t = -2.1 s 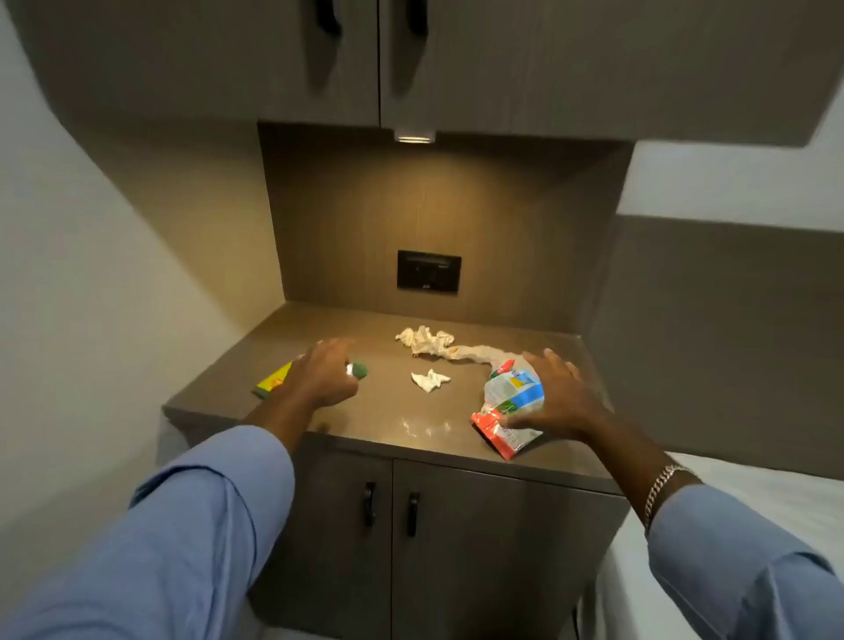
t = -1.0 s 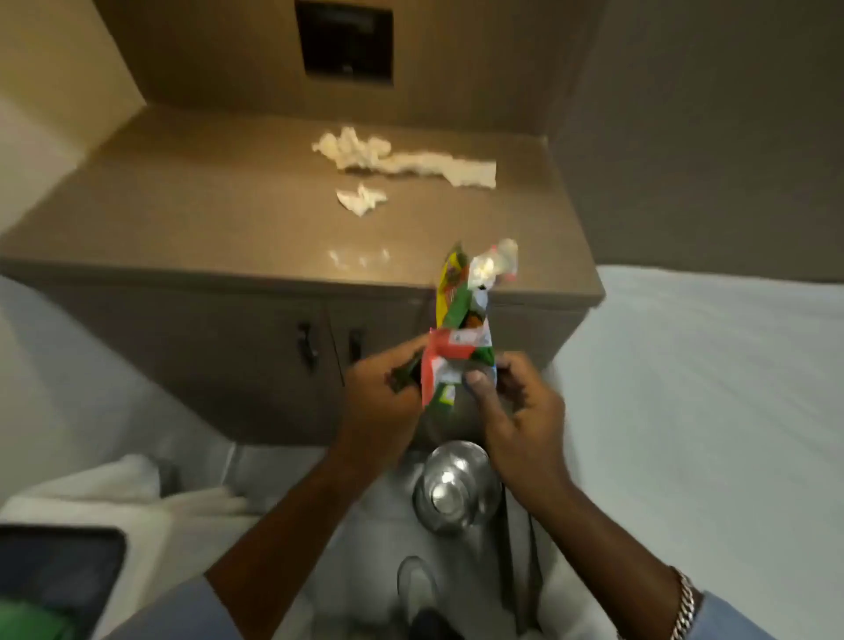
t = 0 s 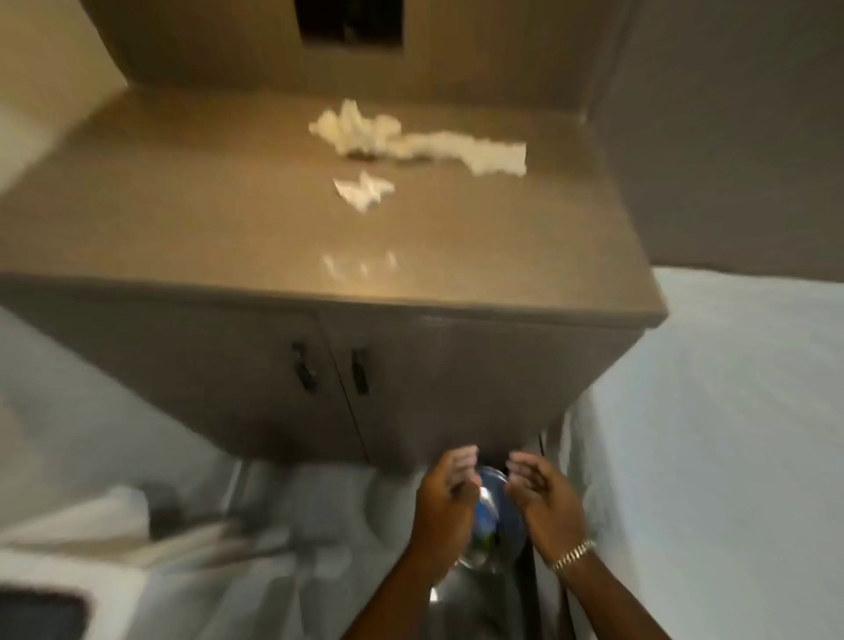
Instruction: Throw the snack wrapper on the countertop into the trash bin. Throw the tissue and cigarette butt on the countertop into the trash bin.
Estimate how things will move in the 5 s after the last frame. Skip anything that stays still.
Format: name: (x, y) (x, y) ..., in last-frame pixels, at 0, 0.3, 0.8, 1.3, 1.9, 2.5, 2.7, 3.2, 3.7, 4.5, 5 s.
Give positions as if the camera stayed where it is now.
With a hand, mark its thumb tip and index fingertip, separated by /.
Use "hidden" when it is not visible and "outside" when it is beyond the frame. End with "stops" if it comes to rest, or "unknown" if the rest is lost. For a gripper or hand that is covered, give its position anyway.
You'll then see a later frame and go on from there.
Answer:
long crumpled white tissue: (415, 145) (415, 145) (391, 145) (392, 118) (389, 156) (440, 135) (503, 316) (489, 518) (487, 533) stops
small white tissue piece: (363, 191) (363, 191) (363, 191) (363, 191) (404, 229) hidden hidden hidden hidden hidden hidden
orange cigarette butt: hidden hidden hidden hidden (353, 156) (353, 156) (353, 156) (353, 156) (353, 156) (357, 151) (371, 163)
short cigarette butt: hidden hidden hidden hidden hidden hidden (380, 160) (380, 160) (380, 160) (383, 150) (406, 174)
left hand: (473, 487)/(482, 456) (413, 210)/(423, 181) (361, 150)/(357, 146) (342, 137)/(341, 130) (411, 231)/(396, 185) (396, 140)/(413, 124) (475, 307)/(485, 291) (476, 526)/(477, 500) (483, 506)/(482, 483) (349, 161)/(346, 140) (372, 170)/(370, 163)
right hand: (513, 493)/(507, 465) (505, 232)/(504, 207) (416, 154)/(429, 152) (437, 130)/(437, 125) (377, 135)/(381, 140) (461, 115)/(480, 131) (499, 311)/(528, 332) (498, 525)/(505, 505) (517, 496)/(513, 478) (391, 171)/(377, 153) (412, 169)/(411, 172)

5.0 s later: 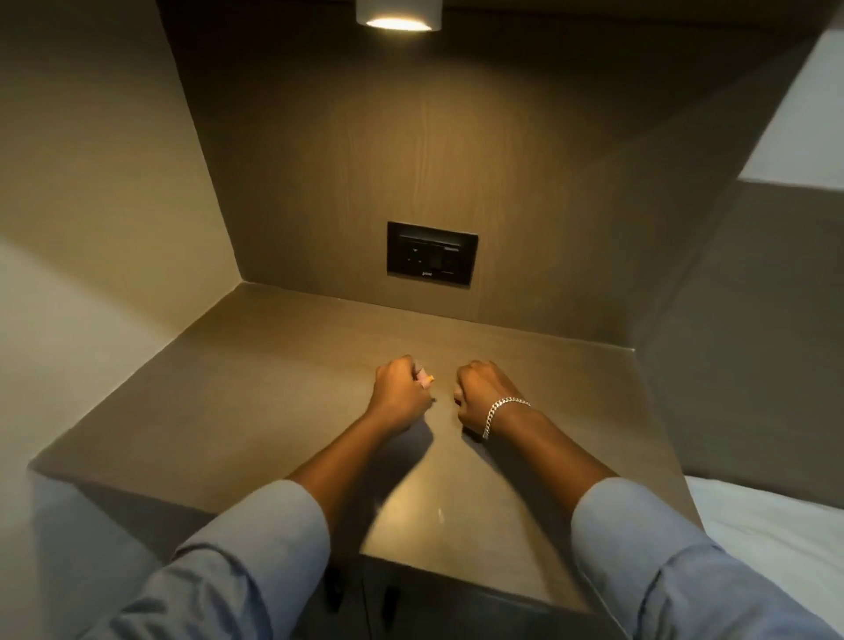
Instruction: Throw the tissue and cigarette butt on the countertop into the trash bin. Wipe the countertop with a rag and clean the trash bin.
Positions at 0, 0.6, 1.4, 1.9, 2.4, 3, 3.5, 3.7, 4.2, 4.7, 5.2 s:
orange cigarette butt: (426, 381) outside hidden hidden hidden hidden hidden hidden hidden hidden hidden
green rag: hidden outside outside outside outside outside (635, 530) (536, 451) (353, 483) (471, 620) outside
left hand: (426, 388)/(426, 385) outside outside outside outside outside outside outside outside outside outside
right hand: (464, 393)/(462, 392) outside outside outside outside outside (666, 637)/(642, 539) (518, 501)/(531, 450) (382, 512)/(340, 495) outside outside

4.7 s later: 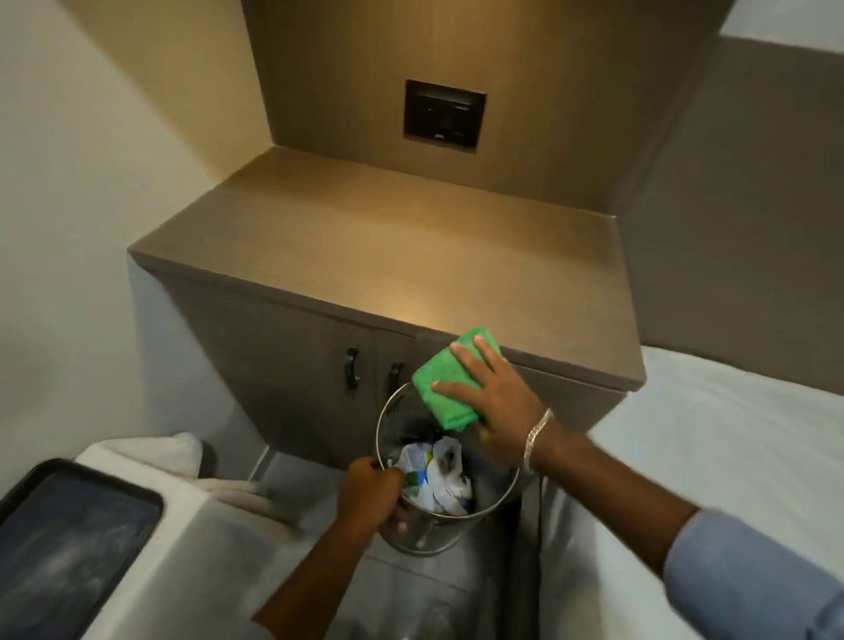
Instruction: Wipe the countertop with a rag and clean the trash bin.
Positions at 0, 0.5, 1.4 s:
green rag: (456, 379) (459, 535) (181, 573)
perforated metal trash bin: (446, 462) (443, 529) (337, 577)
left hand: (401, 479)/(402, 485) (423, 561)/(421, 552) (158, 587)/(165, 565)
right hand: (473, 421)/(435, 379) (466, 555)/(465, 518) (212, 572)/(218, 528)

